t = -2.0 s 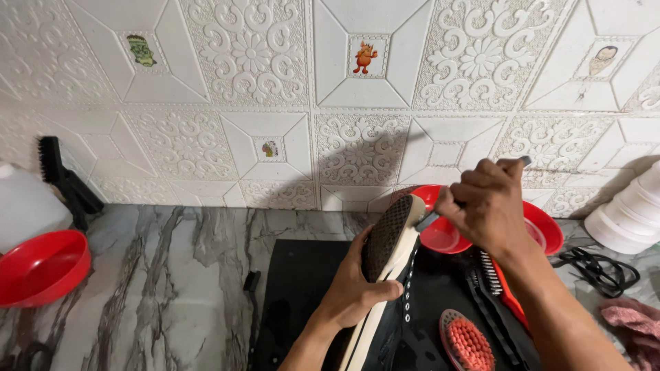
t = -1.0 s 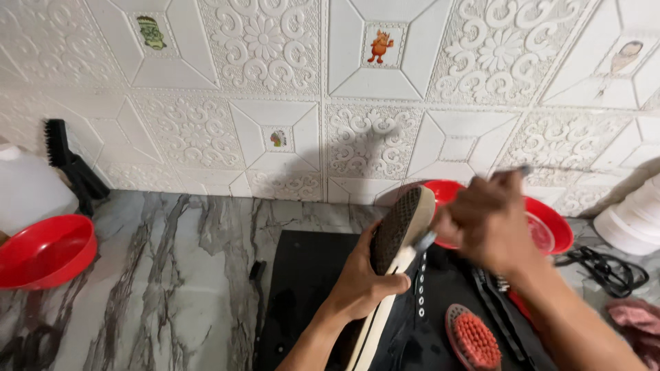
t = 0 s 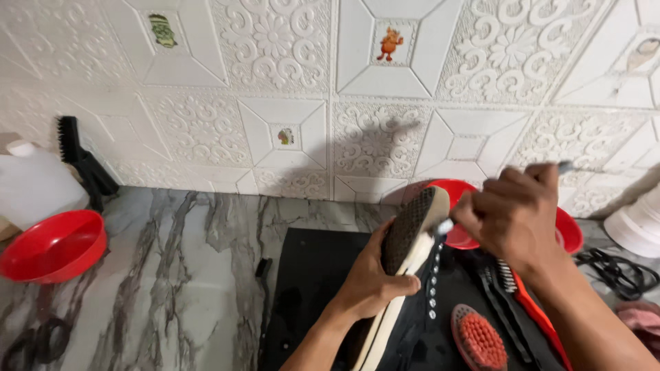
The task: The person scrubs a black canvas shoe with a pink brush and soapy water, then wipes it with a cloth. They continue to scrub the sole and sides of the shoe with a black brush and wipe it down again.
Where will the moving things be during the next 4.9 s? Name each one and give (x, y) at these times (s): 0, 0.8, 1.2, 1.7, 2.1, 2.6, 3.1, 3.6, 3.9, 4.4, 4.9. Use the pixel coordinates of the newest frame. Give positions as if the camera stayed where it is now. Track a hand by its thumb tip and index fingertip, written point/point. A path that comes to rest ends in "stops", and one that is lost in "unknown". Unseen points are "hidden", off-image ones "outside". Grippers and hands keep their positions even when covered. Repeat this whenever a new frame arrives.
black canvas shoe with white sole: (407, 278) (405, 284) (398, 282) (405, 285) (402, 284) (405, 284) (400, 284) (398, 288) (398, 281) (405, 281) (387, 322)
small black brush: (500, 198) (491, 213) (470, 224) (468, 229) (484, 207) (482, 211) (481, 234) (498, 310) (500, 321) stops
pink cloth: (641, 322) (641, 322) (641, 322) (641, 322) (641, 322) (641, 322) (641, 322) (641, 322) outside outside (577, 361)
left hand: (417, 293)/(404, 232) (418, 292)/(403, 232) (413, 284)/(391, 229) (416, 293)/(401, 232) (414, 292)/(394, 229) (416, 295)/(395, 229) (411, 290)/(391, 230) (408, 288)/(391, 229) (398, 286)/(386, 232) (405, 291)/(394, 233) (415, 305)/(401, 229)
right hand: (453, 218)/(474, 253) (462, 209)/(481, 248) (453, 213)/(488, 249) (433, 264)/(471, 267) (441, 256)/(476, 259) (439, 258)/(480, 257) (465, 241)/(484, 249) (486, 306)/(487, 292) outside outside (404, 279)/(411, 235)

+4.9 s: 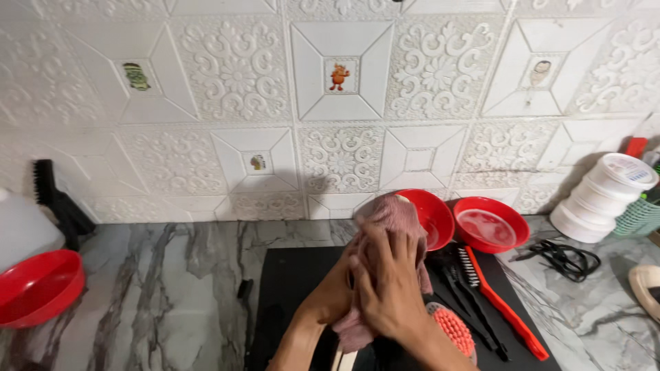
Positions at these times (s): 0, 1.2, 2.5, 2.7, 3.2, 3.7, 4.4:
black canvas shoe with white sole: (356, 314) (366, 263) (373, 272) (372, 277) (371, 265) (374, 267) (377, 266)
pink cloth: (390, 247) (327, 248) (461, 290) (397, 207) (380, 314) (397, 303) (386, 309)
left hand: (377, 293)/(362, 230) (340, 252)/(336, 220) (384, 302)/(337, 220) (389, 304)/(345, 222) (375, 293)/(334, 221) (389, 305)/(342, 222) (390, 305)/(343, 222)
right hand: (362, 268)/(364, 229) (337, 280)/(319, 251) (471, 237)/(452, 225) (385, 222)/(378, 219) (384, 329)/(374, 313) (401, 304)/(398, 254) (394, 310)/(386, 270)

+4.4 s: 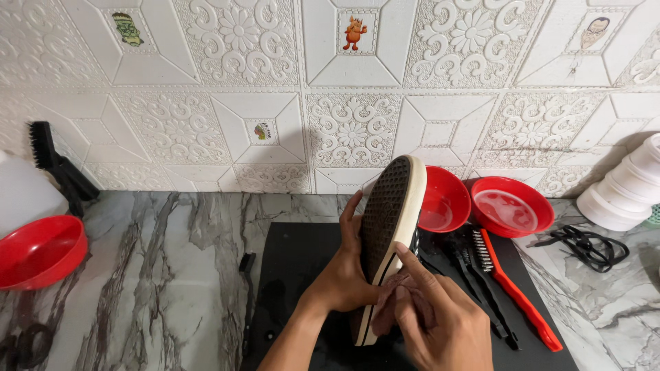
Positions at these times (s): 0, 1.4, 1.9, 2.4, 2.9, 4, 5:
black canvas shoe with white sole: (390, 247) (380, 276) (382, 272) (384, 267) (391, 263) (393, 266) (384, 268)
small black brush: (475, 289) (482, 293) (526, 233) (554, 218) (476, 186) (437, 199) (455, 179)
pink cloth: (400, 301) (580, 278) stops
left hand: (402, 289)/(355, 198) (376, 238)/(375, 224) (380, 240)/(378, 221) (392, 250)/(380, 218) (404, 261)/(386, 216) (398, 266)/(392, 220) (396, 262)/(381, 216)
right hand: (406, 296)/(400, 253) (466, 280)/(481, 285) (520, 232)/(520, 243) (535, 209)/(541, 218) (446, 212)/(448, 210) (422, 226)/(414, 224) (422, 218)/(420, 213)

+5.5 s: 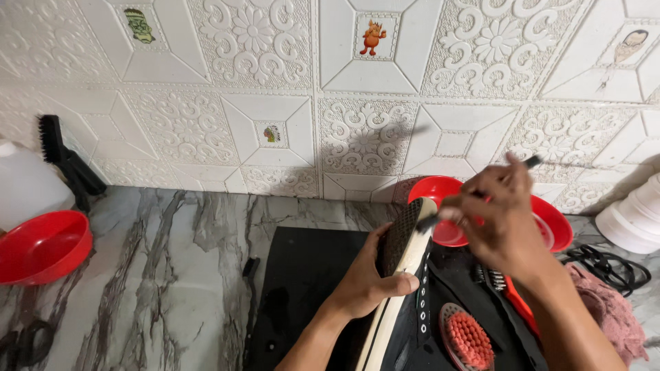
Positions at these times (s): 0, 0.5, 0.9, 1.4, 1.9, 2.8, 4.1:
small black brush: (480, 193) (485, 183) (472, 203) (470, 194) (473, 194) (465, 198) (482, 180)
left hand: (414, 287)/(400, 232) (413, 289)/(401, 231) (409, 290)/(401, 231) (408, 293)/(400, 231) (405, 292)/(398, 231) (403, 288)/(395, 231) (398, 292)/(395, 231)
right hand: (444, 235)/(436, 235) (448, 215)/(450, 213) (444, 228)/(438, 230) (440, 221)/(440, 225) (442, 218)/(442, 219) (432, 229)/(430, 228) (442, 210)/(444, 206)

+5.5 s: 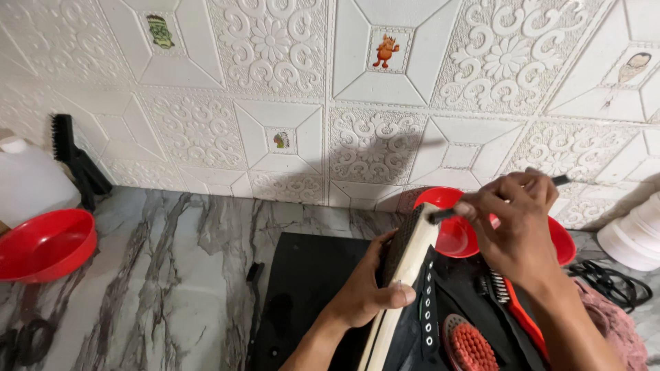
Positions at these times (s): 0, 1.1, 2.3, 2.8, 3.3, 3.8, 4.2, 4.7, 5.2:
black canvas shoe with white sole: (404, 293) (404, 295) (409, 295) (408, 296) (401, 299) (399, 302) (406, 308) (409, 323) (398, 305)
small black brush: (497, 199) (479, 214) (491, 197) (488, 192) (519, 214) (503, 316) (504, 336) stops
pink cloth: (614, 328) (614, 328) (614, 328) (614, 328) (614, 328) (614, 328) (605, 313) (487, 301) (387, 224)
left hand: (411, 302)/(404, 240) (411, 302)/(405, 240) (409, 305)/(406, 240) (411, 310)/(411, 241) (383, 299)/(413, 250) (389, 286)/(406, 243) (401, 293)/(405, 240) (418, 319)/(408, 236) (405, 309)/(386, 235)
right hand: (453, 235)/(457, 234) (438, 244)/(434, 240) (449, 229)/(451, 232) (457, 224)/(455, 226) (530, 203)/(503, 221) (496, 321)/(493, 310) (589, 325)/(617, 301) (486, 294)/(490, 242) (411, 198)/(396, 190)

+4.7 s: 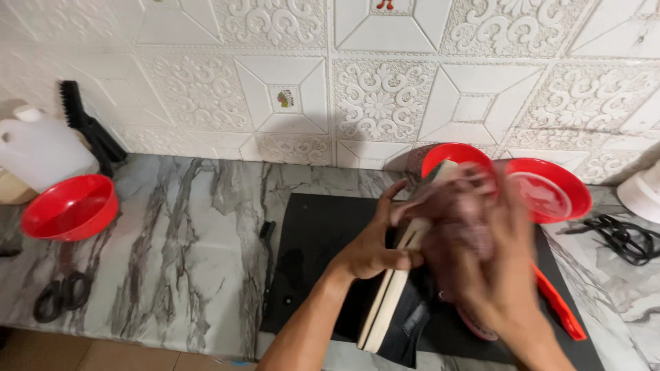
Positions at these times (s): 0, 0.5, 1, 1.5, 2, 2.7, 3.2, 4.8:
black canvas shoe with white sole: (407, 270) (397, 254) (387, 264) (410, 262) (409, 243) (391, 225) (361, 197) (371, 227)
pink cloth: (459, 216) (377, 163) (344, 211) (412, 161) (422, 225) (566, 187) (628, 293) (612, 297)
left hand: (415, 264)/(408, 189) (403, 256)/(386, 188) (401, 261)/(384, 193) (407, 273)/(389, 186) (411, 263)/(405, 199) (395, 248)/(342, 162) (384, 240)/(317, 159) (331, 200)/(358, 175)
right hand: (482, 238)/(489, 186) (410, 147)/(396, 142) (395, 188)/(386, 194) (428, 142)/(422, 140) (404, 253)/(395, 223) (567, 155)/(568, 143) (621, 258)/(643, 251) (375, 265)/(409, 241)

